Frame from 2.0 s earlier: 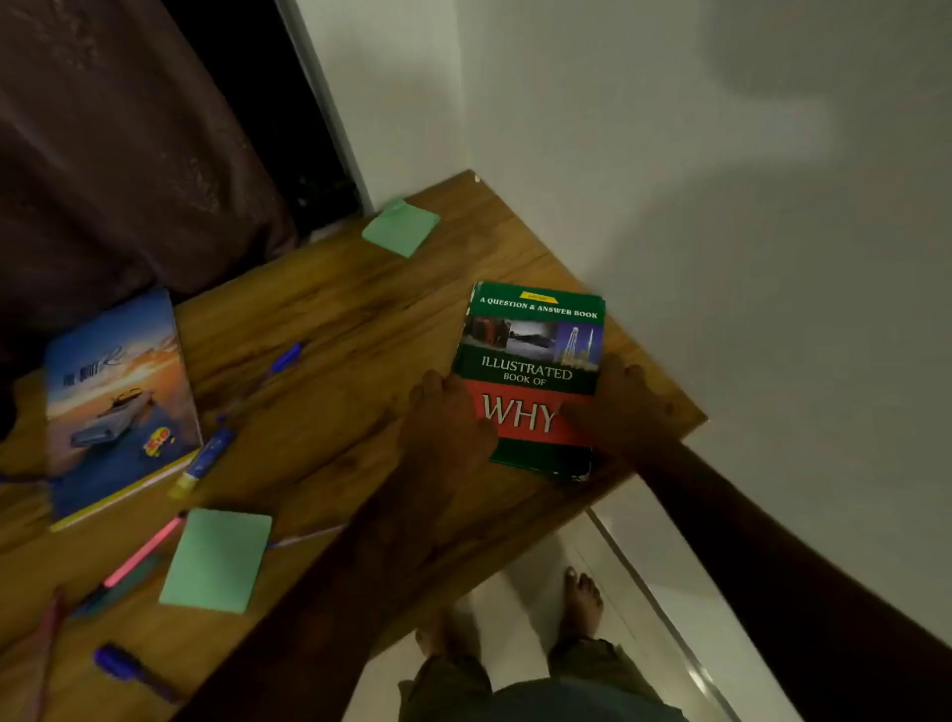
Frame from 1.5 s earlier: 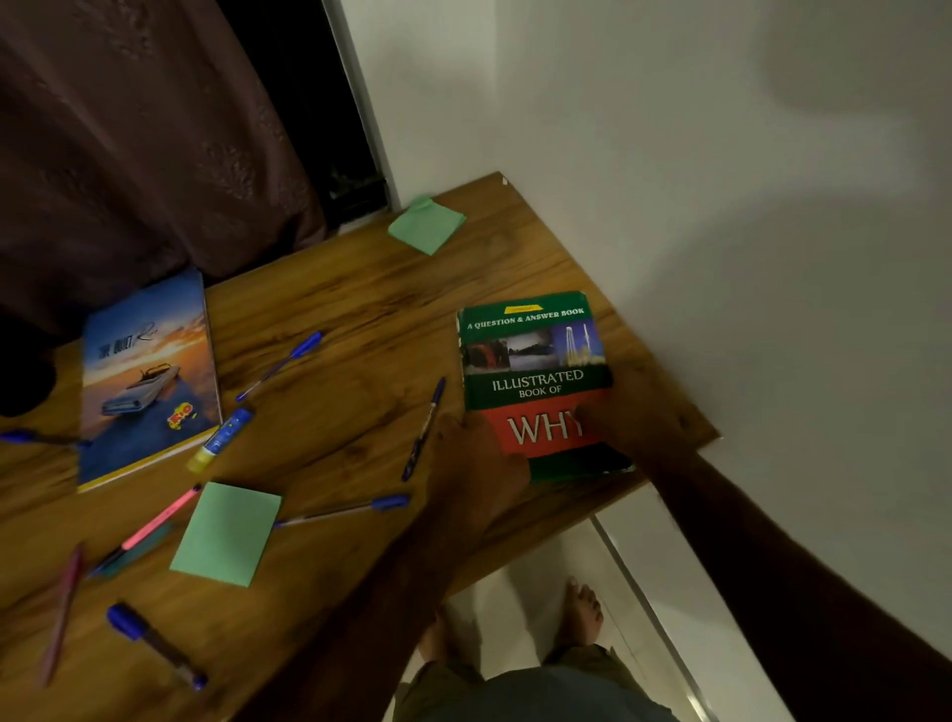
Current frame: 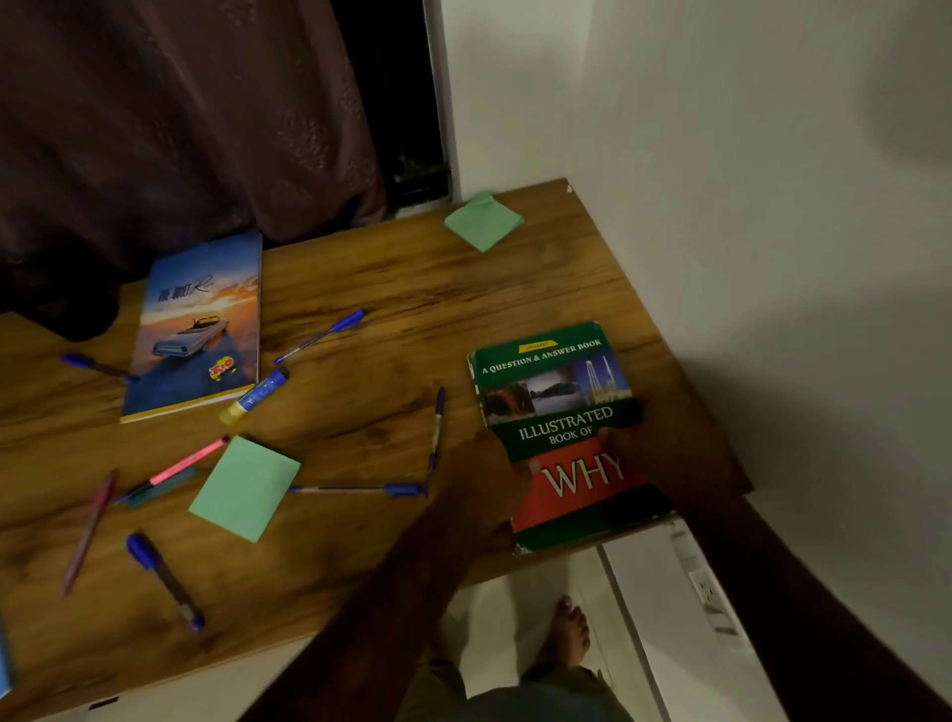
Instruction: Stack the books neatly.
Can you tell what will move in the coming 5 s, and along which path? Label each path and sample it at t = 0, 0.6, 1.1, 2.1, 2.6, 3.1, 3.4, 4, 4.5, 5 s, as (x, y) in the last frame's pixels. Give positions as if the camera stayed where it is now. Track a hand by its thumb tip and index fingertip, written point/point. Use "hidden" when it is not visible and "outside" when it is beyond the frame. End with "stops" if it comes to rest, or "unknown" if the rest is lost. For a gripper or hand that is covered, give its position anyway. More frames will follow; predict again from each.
green and red Illustrated Book of Why: (565, 435) (515, 487) stops
The Quiet Ride notebook with sunset car cover: (196, 325) (196, 325) (180, 321) (206, 328) (170, 336) (189, 291) (81, 236) (106, 266) (42, 242) (124, 246)
left hand: (544, 457)/(509, 440) (373, 367)/(350, 377) (155, 372)/(151, 375) (153, 371)/(143, 372) (95, 377)/(88, 354) (129, 376)/(100, 318) (65, 280)/(61, 226) (82, 326)/(61, 269) (68, 287)/(54, 239) (88, 265)/(47, 224)
right hand: (595, 432)/(616, 411) (410, 364)/(423, 323) (229, 352)/(245, 316) (232, 358)/(257, 345) (199, 298)/(203, 305) (177, 257)/(186, 218) (38, 175)/(51, 183) (151, 255)/(174, 236) (65, 252)/(165, 175) (157, 236)/(144, 216)

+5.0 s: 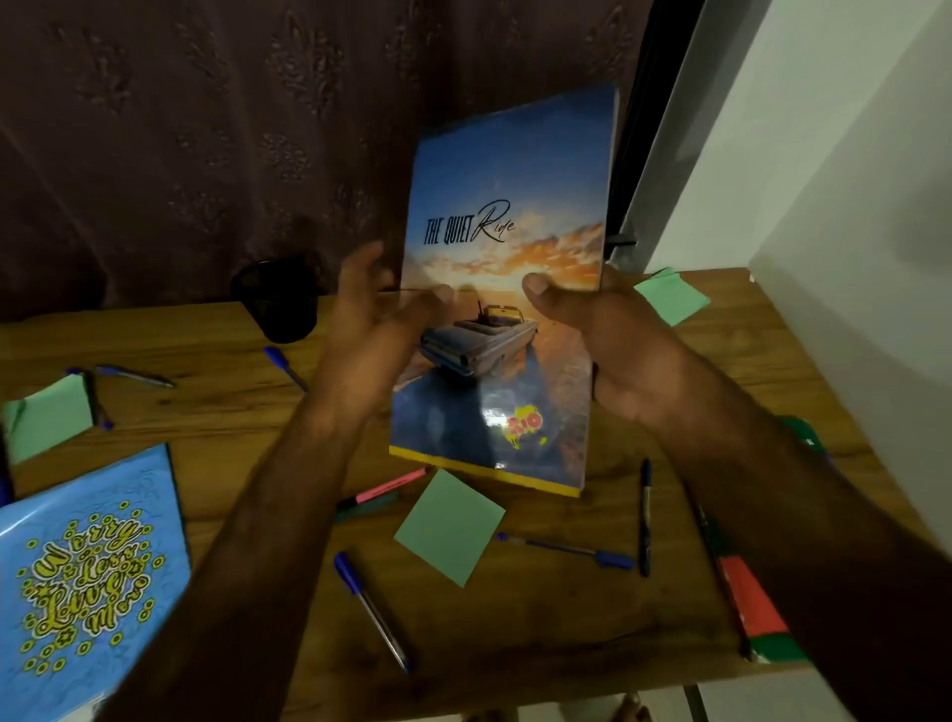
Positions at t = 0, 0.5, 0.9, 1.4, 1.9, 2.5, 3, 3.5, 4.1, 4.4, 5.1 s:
The Quiet Ride notebook with sunset car cover: (503, 290) (649, 333) (790, 479) (785, 508) (799, 519) (855, 660) stops
light blue Skiing Alpine notebook: (86, 588) (86, 588) (86, 588) (86, 588) (86, 588) (86, 588) (86, 588) (129, 588) (97, 572) (80, 518) outside
left hand: (451, 300)/(407, 254) (588, 375)/(562, 325) (722, 500)/(771, 487) (740, 544)/(712, 495) (738, 532)/(686, 470) (575, 508)/(529, 448) (213, 619)/(171, 576) outside outside outside outside
right hand: (524, 285)/(519, 265) (671, 337)/(677, 305) (827, 461)/(843, 441) (794, 487)/(814, 460) (805, 494)/(838, 427) (641, 483)/(652, 409) (278, 590)/(288, 510) (140, 674)/(175, 605) (119, 642)/(161, 606) (104, 589)/(85, 568) outside

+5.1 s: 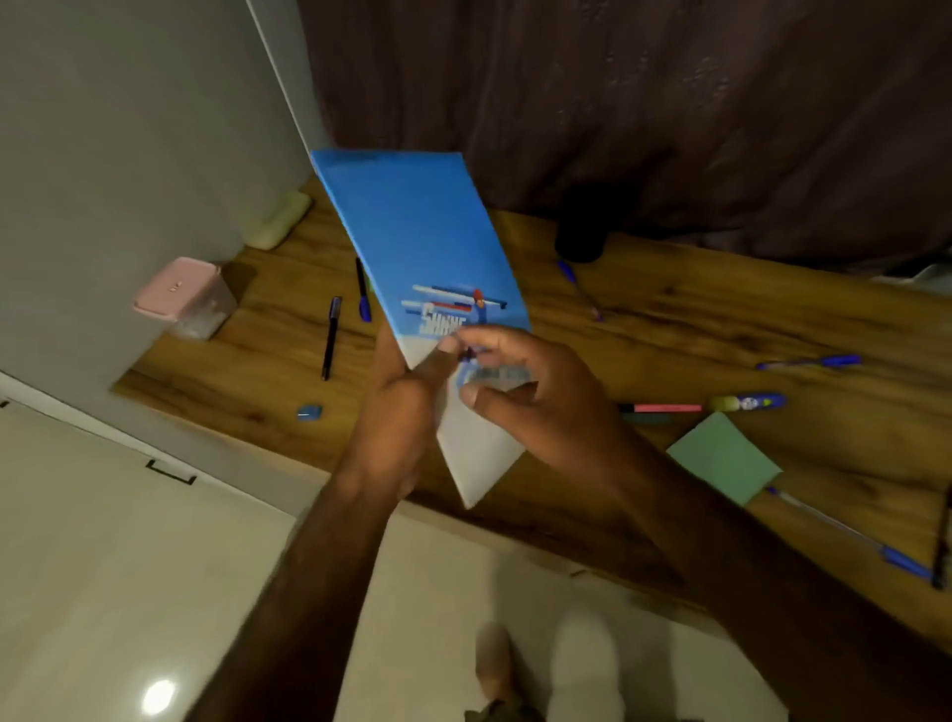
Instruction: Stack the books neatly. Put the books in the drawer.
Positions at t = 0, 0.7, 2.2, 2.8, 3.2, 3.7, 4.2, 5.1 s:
light blue Skiing Alpine notebook: (439, 298) (601, 360) outside outside outside outside stops
wooden desk drawer: hidden hidden hidden hidden hidden (889, 694) (889, 694) (924, 714)
left hand: (459, 339)/(451, 295) (545, 397)/(543, 351) outside outside outside outside (777, 690)/(777, 685) (781, 696)/(784, 674)
right hand: (466, 388)/(460, 332) (630, 374)/(643, 330) outside outside outside outside outside outside

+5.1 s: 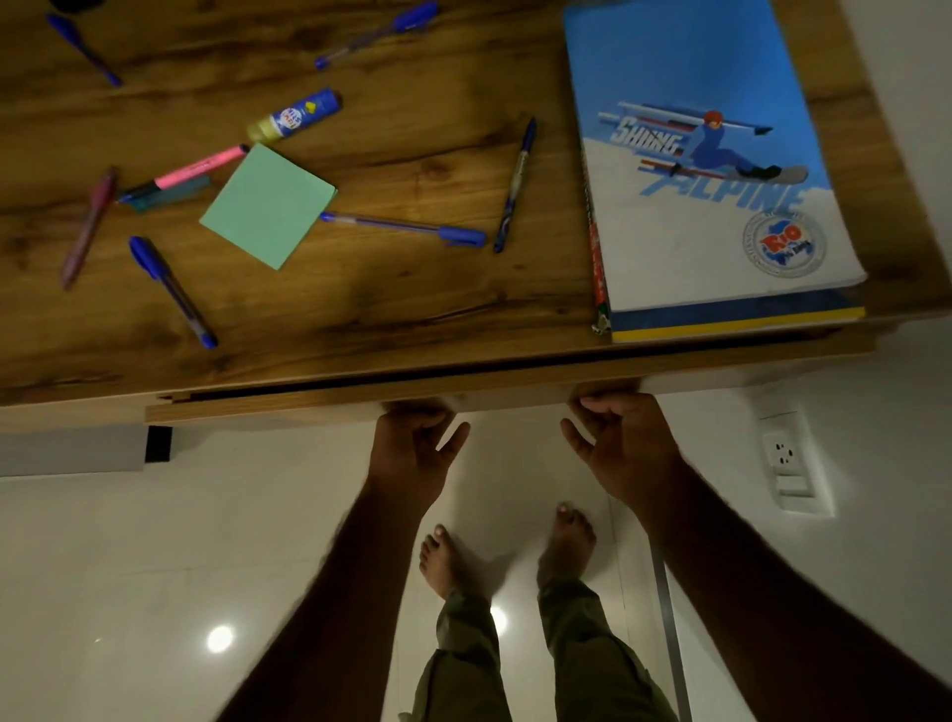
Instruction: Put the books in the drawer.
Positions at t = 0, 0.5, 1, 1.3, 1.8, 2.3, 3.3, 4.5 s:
The Quiet Ride notebook with sunset car cover: (736, 316) (736, 316) (736, 316) (736, 316) (736, 316) (736, 316) (736, 316) (664, 334)
light blue Skiing Alpine notebook: (702, 149) (702, 149) (702, 149) (702, 149) (702, 149) (702, 149) (702, 149) (668, 168)
wooden desk drawer: (513, 384) (522, 429) (523, 479) (522, 509) stops
left hand: (442, 427)/(434, 406) (452, 510)/(445, 491) (459, 627)/(450, 597) (465, 694)/(456, 661) (463, 702)/(469, 694) outside (653, 498)/(671, 452) (604, 260)/(556, 238)
right hand: (581, 404)/(594, 389) (597, 496)/(600, 483) (608, 604)/(612, 580) (616, 662)/(618, 631) (620, 698)/(608, 666) outside (834, 455)/(833, 393) (778, 246)/(780, 240)

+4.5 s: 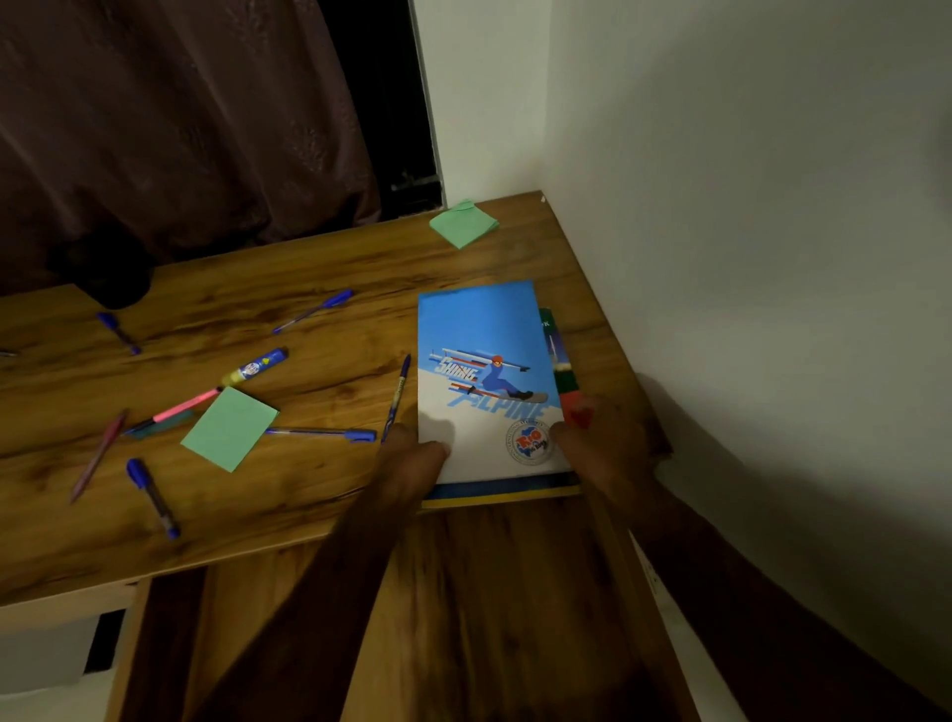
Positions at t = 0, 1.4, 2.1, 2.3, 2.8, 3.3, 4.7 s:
green and red Illustrated Book of Why: (562, 372) (573, 281) (479, 403) (480, 404) (492, 436) (508, 537) (526, 596)
The Quiet Ride notebook with sunset car cover: (498, 490) (499, 509) (498, 512) (500, 512) (511, 550) (534, 676) outside
light blue Skiing Alpine notebook: (488, 381) (481, 407) (462, 316) (461, 316) (464, 350) (472, 452) outside
left hand: (446, 446)/(422, 431) (447, 481)/(424, 437) (436, 438)/(438, 430) (441, 447)/(434, 428) (446, 490)/(444, 462) (444, 631)/(450, 573) (487, 660)/(479, 610)
right hand: (547, 428)/(557, 421) (647, 299)/(647, 290) (550, 401)/(540, 412) (541, 419)/(551, 404) (545, 429)/(551, 431) (555, 526)/(554, 519) (558, 581)/(564, 578)

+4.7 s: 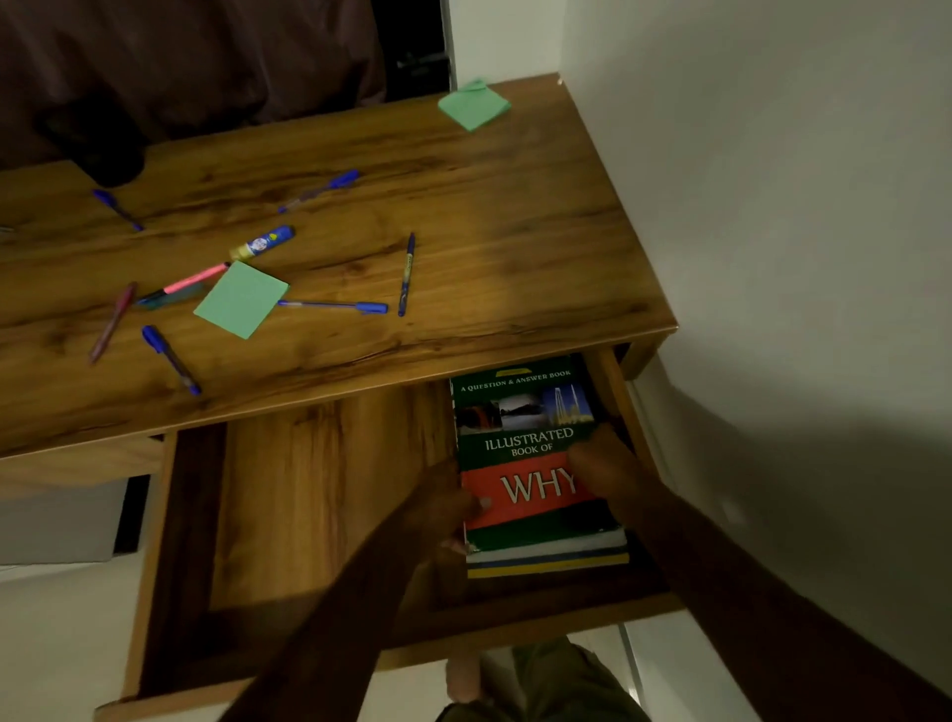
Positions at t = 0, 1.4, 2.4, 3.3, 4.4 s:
green and red Illustrated Book of Why: (530, 451) (527, 456) (512, 461) hidden hidden
light blue Skiing Alpine notebook: (546, 548) (503, 376) (503, 376) hidden hidden
wooden desk drawer: (387, 521) (387, 521) (389, 514) (414, 415) (419, 388)
left hand: (493, 500)/(486, 463) (479, 623)/(480, 564) (409, 600)/(421, 563) (406, 422)/(377, 330) (387, 398)/(378, 361)
right hand: (560, 440)/(565, 441) (468, 578)/(478, 468) (463, 598)/(450, 574) (455, 422)/(429, 329) (450, 389)/(437, 345)

